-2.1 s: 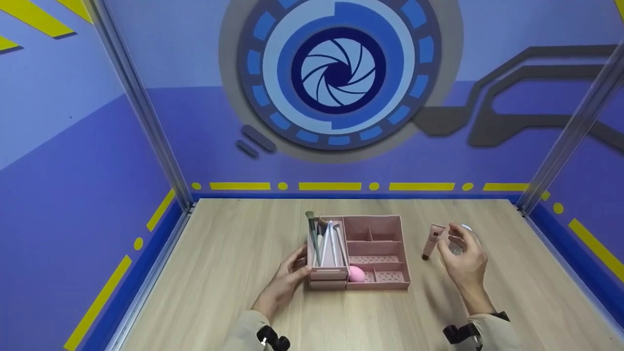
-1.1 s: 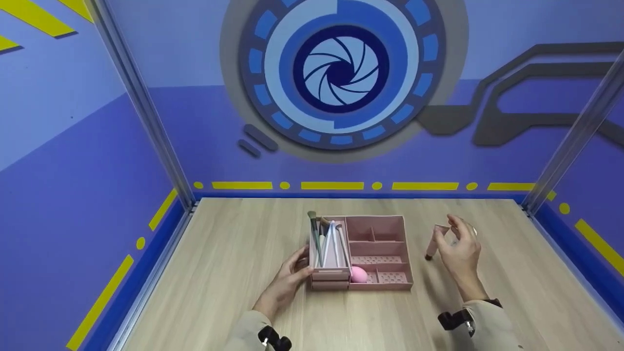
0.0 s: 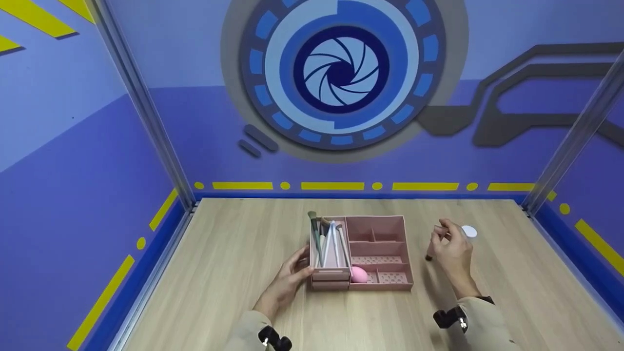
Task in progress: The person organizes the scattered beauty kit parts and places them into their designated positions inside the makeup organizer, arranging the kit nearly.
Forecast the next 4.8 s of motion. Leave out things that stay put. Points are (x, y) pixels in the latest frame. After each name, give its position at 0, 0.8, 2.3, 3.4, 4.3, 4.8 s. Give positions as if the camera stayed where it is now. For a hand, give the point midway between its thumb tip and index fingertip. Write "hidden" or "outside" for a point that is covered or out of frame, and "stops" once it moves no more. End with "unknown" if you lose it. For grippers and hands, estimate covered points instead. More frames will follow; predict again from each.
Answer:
pink cosmetic tube: (432, 244) (430, 243) (419, 223) (396, 218) (383, 216) (378, 219)
right hand: (440, 230) (433, 241) (423, 224) (400, 218) (385, 217) (381, 221)

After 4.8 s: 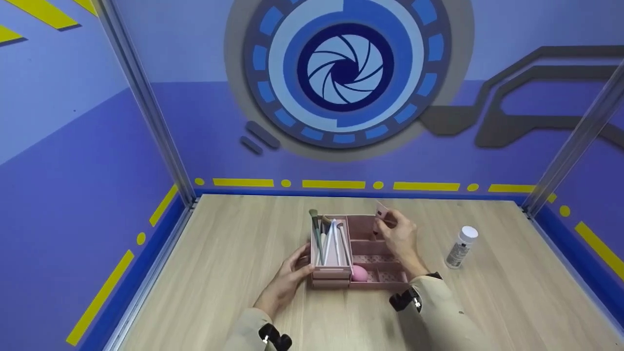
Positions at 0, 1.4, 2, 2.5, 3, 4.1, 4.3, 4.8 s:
pink cosmetic tube: (379, 218) (373, 227) stops
right hand: (382, 220) (374, 232) (375, 237) (379, 231) (395, 226) (439, 218) (445, 219) (456, 228)

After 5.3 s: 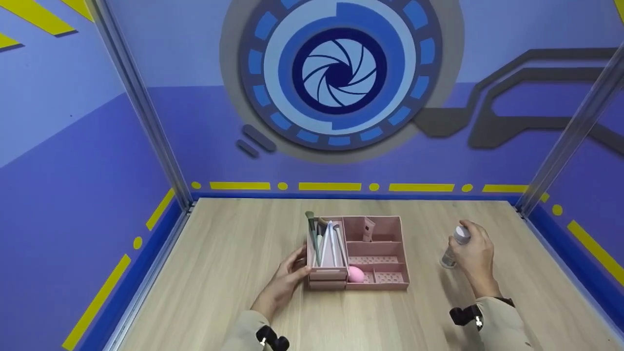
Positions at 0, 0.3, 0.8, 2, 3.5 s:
white-capped bottle: (454, 247) (456, 248) (448, 241) (408, 213) (391, 224)
right hand: (458, 234) (460, 241) (452, 235) (412, 209) (395, 222)

